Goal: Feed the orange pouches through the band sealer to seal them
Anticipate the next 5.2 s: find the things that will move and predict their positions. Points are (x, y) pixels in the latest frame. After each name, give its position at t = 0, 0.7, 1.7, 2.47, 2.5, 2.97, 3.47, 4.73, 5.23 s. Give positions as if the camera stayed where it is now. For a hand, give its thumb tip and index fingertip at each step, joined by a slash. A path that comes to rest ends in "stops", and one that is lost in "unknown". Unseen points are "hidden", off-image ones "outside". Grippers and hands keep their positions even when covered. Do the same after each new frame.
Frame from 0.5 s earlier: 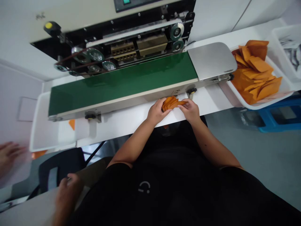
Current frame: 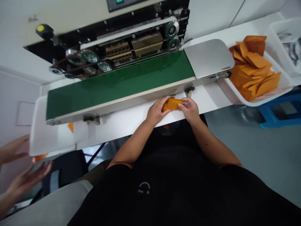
orange pouch: (175, 104) (186, 94) (188, 40) (151, 53) stops
orange pouch: hidden hidden hidden hidden hidden hidden hidden (188, 42) (169, 47)
right hand: (179, 104)/(181, 101) (189, 100)/(196, 90) (195, 45)/(198, 39) (184, 90)/(184, 89) (182, 96)/(182, 94) (176, 108)/(175, 102) (180, 107)/(180, 106) (196, 48)/(196, 45) (178, 46)/(181, 43)

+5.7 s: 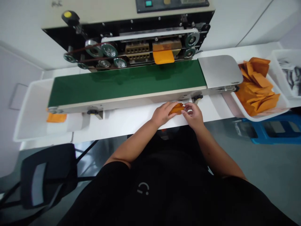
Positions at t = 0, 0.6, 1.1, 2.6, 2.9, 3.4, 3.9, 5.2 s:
orange pouch: hidden (185, 110) (188, 107) (171, 57) stops
orange pouch: hidden hidden hidden hidden hidden (186, 108) (214, 60) (176, 56)
right hand: (182, 112)/(184, 105) (188, 111)/(191, 110) (192, 108)/(193, 108) (199, 90)/(202, 87) (184, 112)/(185, 106) (190, 111)/(191, 112) (215, 68)/(218, 66) (206, 74)/(209, 72)

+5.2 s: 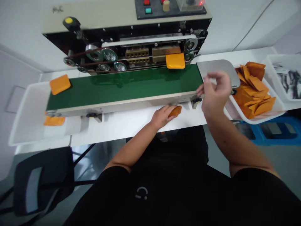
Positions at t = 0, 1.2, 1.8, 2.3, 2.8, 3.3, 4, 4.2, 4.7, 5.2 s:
orange pouch: hidden hidden hidden (219, 85) (203, 56) (158, 67) stops
orange pouch: hidden hidden hidden hidden hidden hidden hidden hidden (188, 113) (217, 94)
right hand: (205, 78)/(207, 77) (177, 115)/(179, 113) (179, 114)/(179, 114) (210, 90)/(215, 86) (204, 64)/(208, 57) (200, 65)/(203, 60) (176, 118)/(179, 111) (174, 117)/(178, 113) (186, 112)/(189, 112) (207, 95)/(209, 92)

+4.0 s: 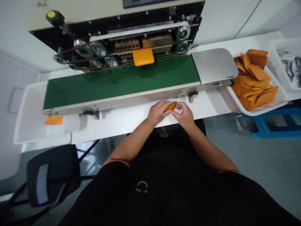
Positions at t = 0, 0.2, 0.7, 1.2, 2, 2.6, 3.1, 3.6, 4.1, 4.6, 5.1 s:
orange pouch: hidden hidden (181, 107) (200, 82) (182, 47) (56, 75) stops
orange pouch: hidden hidden hidden hidden hidden hidden (181, 103) (200, 49) (182, 48) (160, 52) (160, 52)
left hand: (172, 111)/(171, 102) (173, 112)/(170, 104) (172, 112)/(169, 106) (171, 110)/(169, 106) (171, 110)/(170, 106) (171, 108)/(166, 108) stops
right hand: (172, 113)/(175, 106) (171, 112)/(175, 108) (182, 106)/(185, 107) (200, 86)/(204, 84) (191, 51)/(192, 47) (176, 110)/(178, 104) (184, 104)/(185, 107) (207, 59)/(205, 56) (191, 50)/(188, 50) (181, 106)/(181, 102) (175, 109)/(176, 109)

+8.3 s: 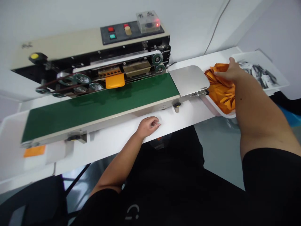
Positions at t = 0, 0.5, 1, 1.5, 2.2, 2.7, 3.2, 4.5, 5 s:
stack of orange pouches: (223, 68) (221, 70) (221, 71) (239, 58) (156, 121) (158, 123) (158, 122) (157, 122) (155, 123)
orange pouch: hidden hidden hidden hidden hidden hidden (167, 116) (175, 69) (157, 71)
left hand: (159, 124)/(158, 123) (159, 124)/(158, 124) (159, 124)/(158, 124) (158, 123)/(157, 124) (159, 123)/(157, 119) (160, 124)/(159, 119) (159, 123)/(158, 116) (159, 122)/(158, 118) (159, 123)/(159, 119)
right hand: (218, 72)/(230, 65) (221, 76)/(223, 70) (221, 74)/(224, 74) (236, 64)/(241, 59) (161, 122)/(164, 116) (165, 121)/(166, 119) (168, 118)/(169, 115) (181, 73)/(182, 75) (164, 69)/(164, 72)

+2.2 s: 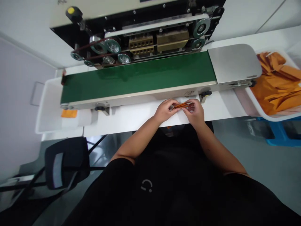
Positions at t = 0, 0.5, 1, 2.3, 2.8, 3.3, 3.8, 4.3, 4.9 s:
orange pouch: hidden hidden (189, 103) (221, 42) (193, 44) (169, 49) stops
orange pouch: hidden hidden hidden hidden hidden hidden (196, 104) (226, 60) (207, 42)
right hand: (182, 109)/(187, 102) (187, 108)/(188, 107) (192, 106)/(192, 103) (229, 49)/(230, 51) (204, 41)/(203, 47) (187, 106)/(189, 102) (196, 105)/(197, 104) (227, 67)/(234, 66) (212, 52)/(212, 45)

